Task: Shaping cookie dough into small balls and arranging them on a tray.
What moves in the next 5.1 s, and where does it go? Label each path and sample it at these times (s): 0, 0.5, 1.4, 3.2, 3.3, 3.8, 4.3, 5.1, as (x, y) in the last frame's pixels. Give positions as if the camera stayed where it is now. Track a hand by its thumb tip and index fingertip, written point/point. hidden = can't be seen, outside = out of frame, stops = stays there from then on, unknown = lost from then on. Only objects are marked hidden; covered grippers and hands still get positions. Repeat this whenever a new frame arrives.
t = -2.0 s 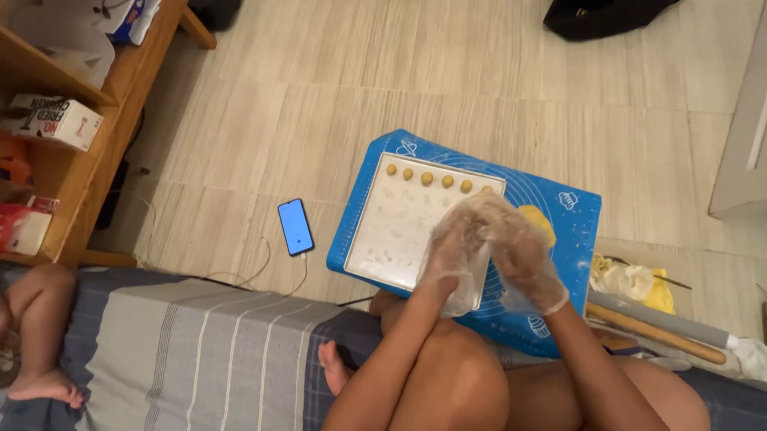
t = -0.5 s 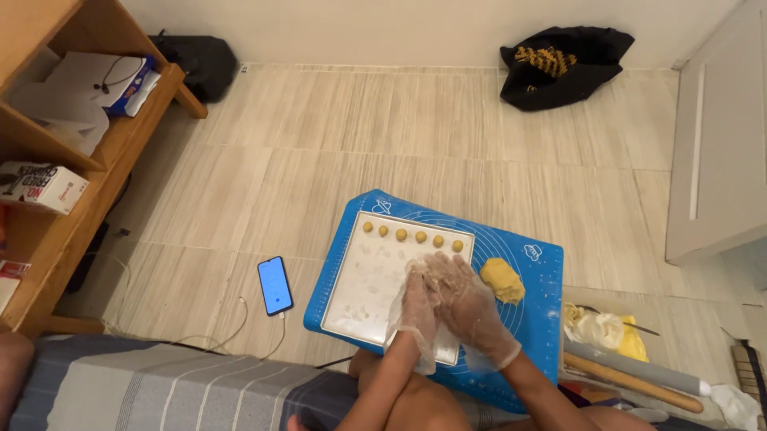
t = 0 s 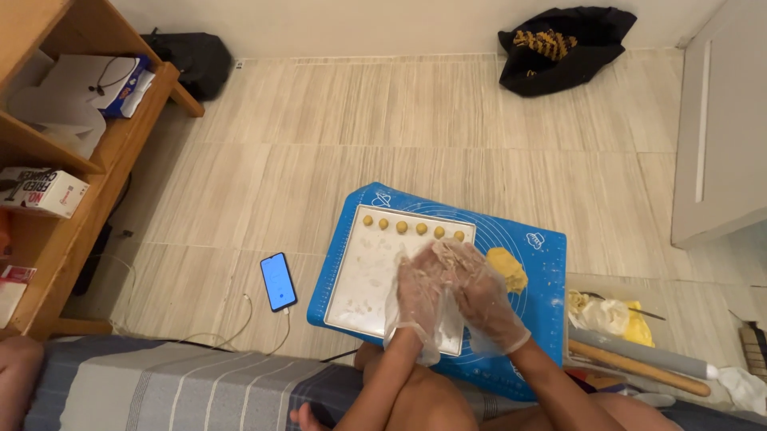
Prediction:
left hand: (398, 258)/(430, 241) (444, 309)/(443, 277) (449, 296)/(451, 264) (404, 246)/(440, 233) (399, 246)/(444, 232) (407, 245)/(450, 232) (413, 245)/(456, 239) (409, 242)/(436, 232)
right hand: (442, 284)/(440, 260) (441, 292)/(438, 266) (446, 285)/(439, 262) (460, 264)/(449, 239) (473, 257)/(452, 234) (466, 268)/(450, 247) (469, 260)/(454, 244) (467, 272)/(456, 256)

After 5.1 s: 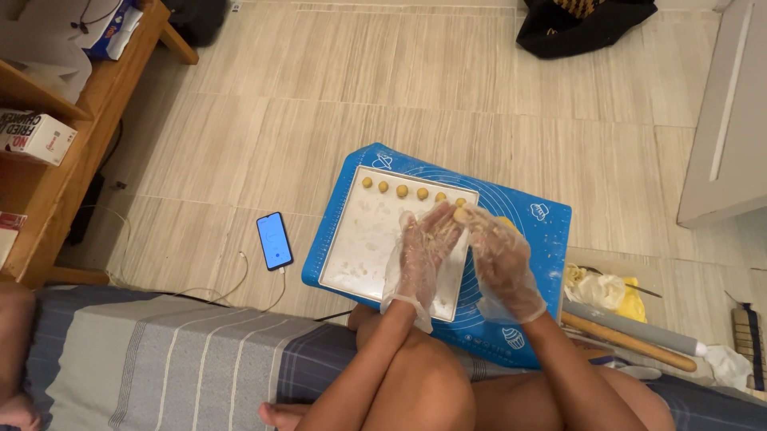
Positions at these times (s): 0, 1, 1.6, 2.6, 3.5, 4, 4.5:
left hand: (413, 206)/(441, 196) (431, 261)/(439, 232) (440, 212)/(445, 203) (455, 217)/(452, 216) (448, 213)/(449, 210) (441, 215)/(449, 207) (430, 210)/(463, 204)
right hand: (472, 239)/(461, 222) (444, 244)/(442, 221) (465, 223)/(470, 209) (469, 222)/(464, 219) (456, 231)/(462, 216) (469, 235)/(458, 225) (445, 241)/(447, 225)

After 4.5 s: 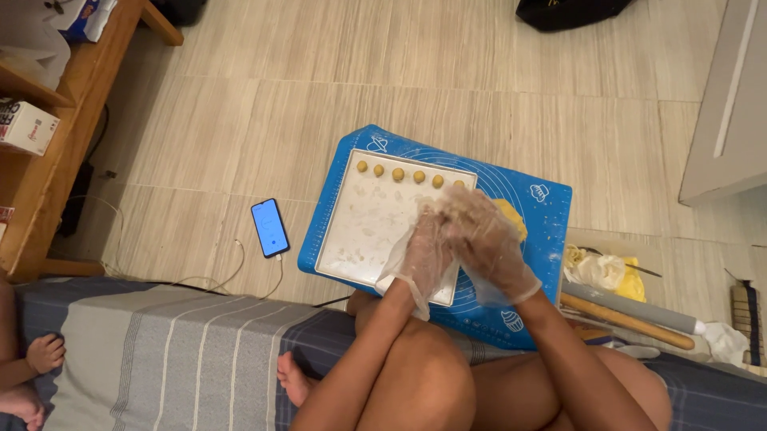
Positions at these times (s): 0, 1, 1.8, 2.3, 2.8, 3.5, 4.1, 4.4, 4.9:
left hand: (426, 195)/(460, 188) (401, 209)/(435, 207) (429, 198)/(449, 202) (400, 224)/(425, 189) (422, 267)/(451, 233) (419, 258)/(454, 227) (416, 257)/(454, 227) (416, 257)/(453, 226) (434, 204)/(454, 187)
right hand: (442, 227)/(445, 210) (526, 188)/(500, 182) (563, 184)/(551, 186) (515, 242)/(522, 230) (516, 241)/(521, 237) (523, 242)/(525, 240) (524, 239)/(524, 241) (522, 252)/(530, 246) (516, 196)/(515, 184)

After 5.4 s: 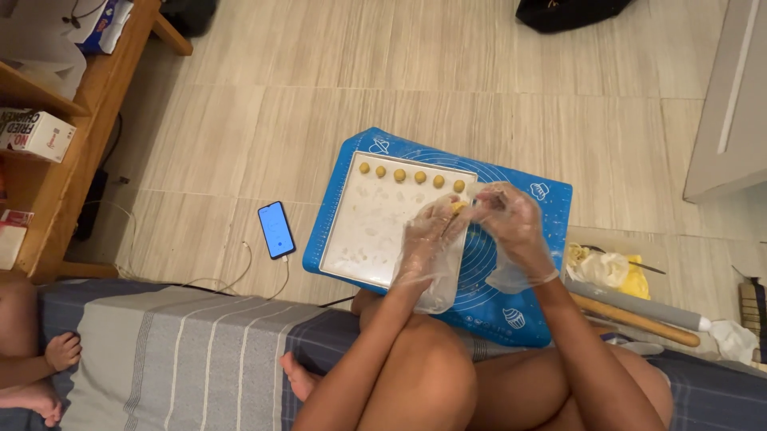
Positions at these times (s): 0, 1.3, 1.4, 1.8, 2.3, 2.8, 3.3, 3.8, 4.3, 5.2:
small yellow dough ball: (459, 206) (457, 211) (456, 210) (452, 211) hidden hidden hidden (435, 204) (441, 206) (451, 210)
left hand: (448, 195)/(449, 189) (445, 207)/(451, 199) (443, 207)/(450, 199) (432, 206)/(451, 205) (469, 224)/(476, 225) (513, 268)/(503, 254) (518, 280)/(507, 280) (426, 192)/(450, 179) (460, 240)/(450, 209) (465, 210)/(463, 202)
right hand: (463, 211)/(476, 198) (511, 214)/(520, 216) (511, 211)/(527, 220) (506, 220)/(526, 225) (517, 173)/(536, 176) (514, 181)/(532, 183) (536, 173)/(510, 202) (551, 169)/(507, 169) (446, 230)/(440, 206) (470, 221)/(470, 202)

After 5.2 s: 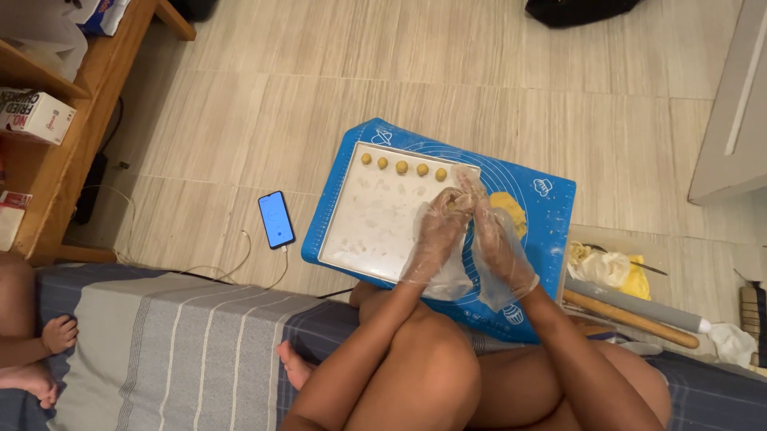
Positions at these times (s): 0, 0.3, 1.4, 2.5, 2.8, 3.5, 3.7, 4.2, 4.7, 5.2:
left hand: (469, 204)/(468, 197) (468, 208)/(471, 206) (466, 213)/(468, 192) (452, 245)/(473, 210) (446, 237)/(470, 202) (454, 241)/(467, 216) (450, 230)/(469, 199) (423, 220)/(455, 191) (409, 188)/(460, 175) (413, 195)/(458, 181)
right hand: (475, 215)/(475, 196) (484, 212)/(472, 200) (444, 220)/(453, 225) (462, 206)/(469, 202) (466, 199)/(468, 206) (451, 211)/(460, 198) (458, 212)/(464, 198) (451, 212)/(457, 202) (440, 215)/(447, 202) (456, 205)/(467, 213)

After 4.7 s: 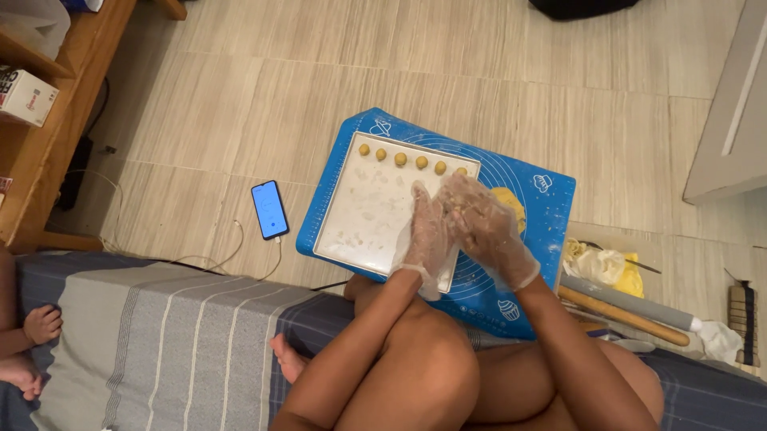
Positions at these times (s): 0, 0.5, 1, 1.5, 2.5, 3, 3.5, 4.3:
left hand: (408, 180)/(461, 169) (412, 188)/(458, 174) (416, 179)/(457, 168) (399, 194)/(442, 176) (409, 193)/(445, 171) (432, 229)/(442, 197) (401, 182)/(447, 168) (408, 179)/(450, 165)
right hand: (441, 208)/(447, 196) (458, 199)/(469, 207) (461, 201)/(465, 198) (447, 203)/(452, 195) (450, 208)/(453, 200) (456, 199)/(459, 191) (487, 187)/(482, 208) (471, 196)/(468, 192)

